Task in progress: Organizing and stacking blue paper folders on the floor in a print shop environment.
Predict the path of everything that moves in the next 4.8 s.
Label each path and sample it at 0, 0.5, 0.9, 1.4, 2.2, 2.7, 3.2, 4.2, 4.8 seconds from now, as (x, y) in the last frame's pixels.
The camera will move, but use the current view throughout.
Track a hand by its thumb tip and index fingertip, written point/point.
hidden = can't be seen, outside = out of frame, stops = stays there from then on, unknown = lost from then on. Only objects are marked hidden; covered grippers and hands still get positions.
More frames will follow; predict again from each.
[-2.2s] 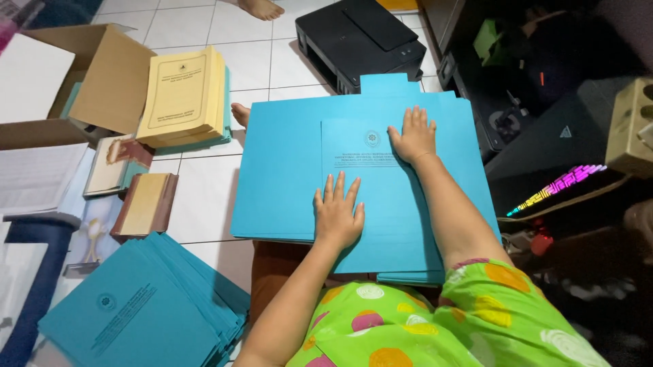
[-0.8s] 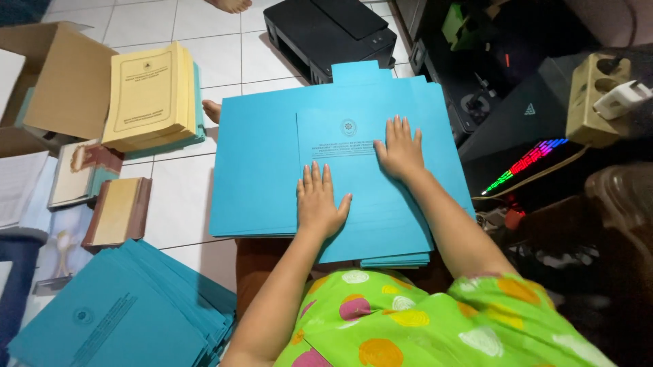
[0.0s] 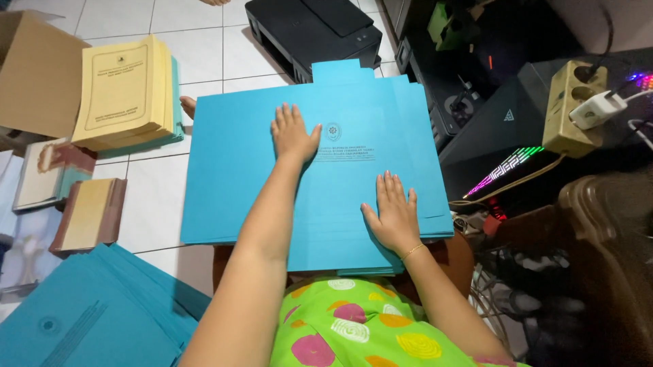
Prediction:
blue paper folder: (341, 189) (339, 188) (339, 186) (340, 189) (343, 189) (341, 188) (338, 187) (41, 363) (82, 351)
left hand: (320, 127)/(294, 108) (314, 218)/(288, 194) (358, 215)/(352, 187) (329, 130)/(309, 110) (363, 232)/(365, 203) (333, 133)/(310, 112) (327, 237)/(298, 209) outside (99, 357)/(58, 366)
right hand: (364, 204)/(379, 177) (365, 204)/(381, 178) (365, 202)/(380, 176) (365, 204)/(378, 178) (369, 203)/(383, 178) (368, 203)/(380, 179) (367, 201)/(378, 176) (155, 347)/(153, 333) (166, 332)/(158, 309)

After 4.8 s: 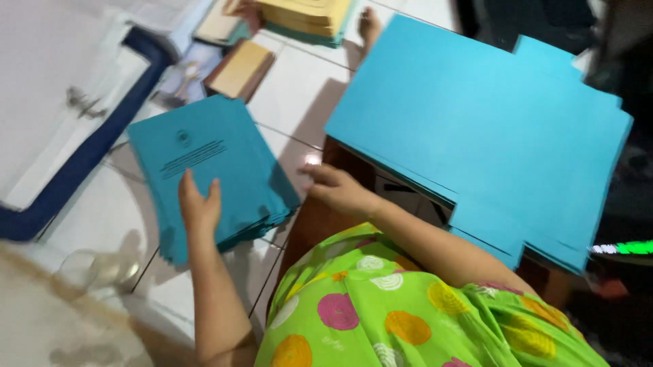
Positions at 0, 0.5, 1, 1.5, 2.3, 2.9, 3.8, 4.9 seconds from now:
blue paper folder: (207, 171) (231, 151) stops
blue paper folder: (480, 138) (480, 138) (499, 125) (486, 125) (483, 127) (499, 125) (481, 136) (478, 121)
left hand: (217, 184)/(189, 171) (474, 158)/(468, 112) (467, 178)/(451, 136) (467, 177)/(452, 134) (498, 91)/(479, 61) (470, 169)/(455, 131) unknown
right hand: (304, 190)/(299, 171) (537, 197)/(586, 185) (512, 214)/(551, 213) (548, 108)/(580, 110) (531, 189)/(579, 187) (539, 185)/(592, 175) (600, 161)/(599, 180) (537, 116)/(562, 113)

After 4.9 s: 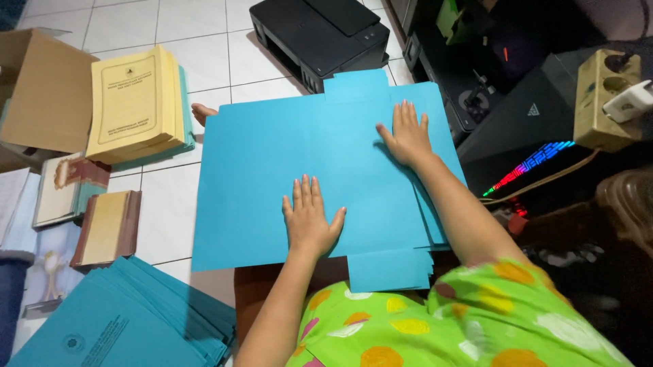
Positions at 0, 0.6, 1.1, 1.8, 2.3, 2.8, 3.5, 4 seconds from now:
blue paper folder: (318, 175) (312, 179) (322, 171) (316, 167) (312, 161) (311, 185) (309, 203) (311, 204)
left hand: (343, 209)/(314, 181) (340, 134)/(315, 112) (332, 209)/(309, 179) (328, 203)/(304, 174) (318, 194)/(304, 169) (319, 178)/(302, 156) (329, 114)/(312, 112) (352, 130)/(327, 109)
right hand: (376, 125)/(397, 107) (390, 227)/(404, 196) (397, 224)/(405, 192) (393, 240)/(398, 192) (325, 224)/(327, 191) (369, 242)/(373, 207) (369, 257)/(370, 220) (368, 258)/(370, 220)

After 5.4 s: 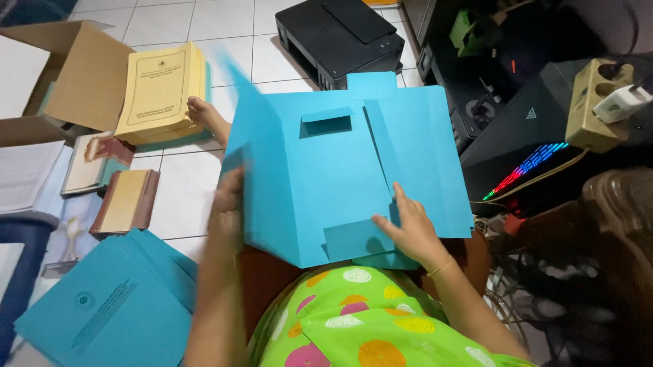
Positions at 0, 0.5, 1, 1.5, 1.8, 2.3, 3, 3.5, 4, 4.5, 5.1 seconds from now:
blue paper folder: (321, 183) (345, 184) (346, 187) (344, 183) (348, 184) (347, 183) (349, 181) (348, 180) (345, 182) (350, 185) (350, 185)
left hand: (221, 192)/(256, 168) (357, 207)/(345, 175) (357, 205)/(343, 173) (342, 186)/(310, 162) (328, 184)/(313, 165) (321, 182)/(310, 162) (323, 182)/(311, 162) (321, 182)/(308, 161) (334, 177)/(306, 159) (333, 129)/(312, 111) (360, 233)/(351, 200)
right hand: (373, 217)/(396, 184) (399, 185)/(411, 169) (334, 124)/(345, 107) (386, 212)/(399, 190) (346, 225)/(342, 197) (349, 121)/(365, 102) (349, 234)/(352, 205) (344, 121)/(355, 102) (375, 209)/(384, 180) stops

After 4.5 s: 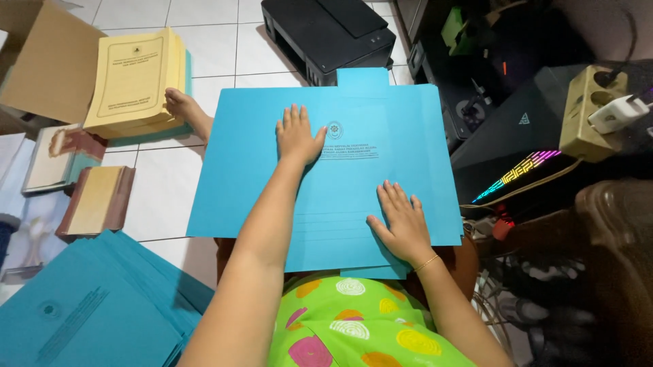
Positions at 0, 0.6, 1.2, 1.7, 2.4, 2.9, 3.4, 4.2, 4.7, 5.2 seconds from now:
blue paper folder: (342, 189) (343, 191) (344, 185) (343, 192) (345, 183) (338, 186) (323, 192) (43, 332) (94, 323) (97, 304)
left hand: (325, 129)/(303, 110) (352, 241)/(343, 207) (331, 131)/(316, 109) (332, 223)/(314, 195) (335, 123)/(315, 102) (325, 225)/(300, 197) (284, 256)/(276, 234) outside outside (293, 214)/(271, 183)
right hand: (369, 217)/(378, 187) (370, 215)/(380, 186) (373, 213)/(380, 187) (373, 215)/(381, 188) (373, 213)/(381, 187) (370, 214)/(378, 187) (410, 224)/(409, 212) (142, 305)/(149, 292) (175, 334)/(178, 318) (386, 207)/(398, 182)

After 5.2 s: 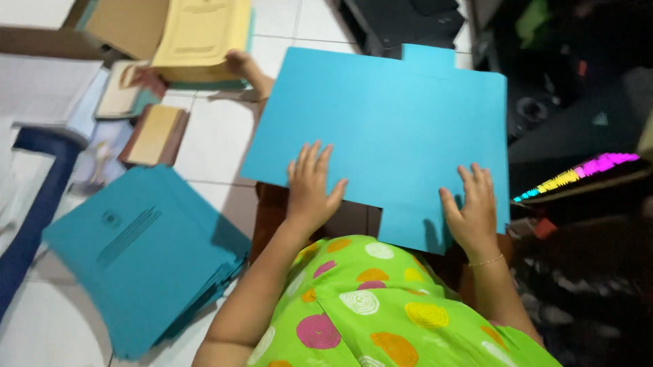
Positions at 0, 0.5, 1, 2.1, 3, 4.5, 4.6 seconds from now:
blue paper folder: (383, 133) (381, 138) (373, 141) (366, 158) (355, 148) (359, 146) (356, 150)
left hand: (345, 180)/(330, 145) (391, 175)/(368, 136) (390, 170)/(367, 133) (390, 104)/(366, 79) (378, 180)/(359, 146) (387, 178)/(370, 141) (391, 143)/(375, 109)
right hand: (442, 190)/(459, 167) (445, 184)/(474, 167) (455, 91)/(483, 81) (441, 190)/(491, 167) (424, 130)/(450, 114) (426, 187)/(452, 161) (425, 190)/(451, 162)

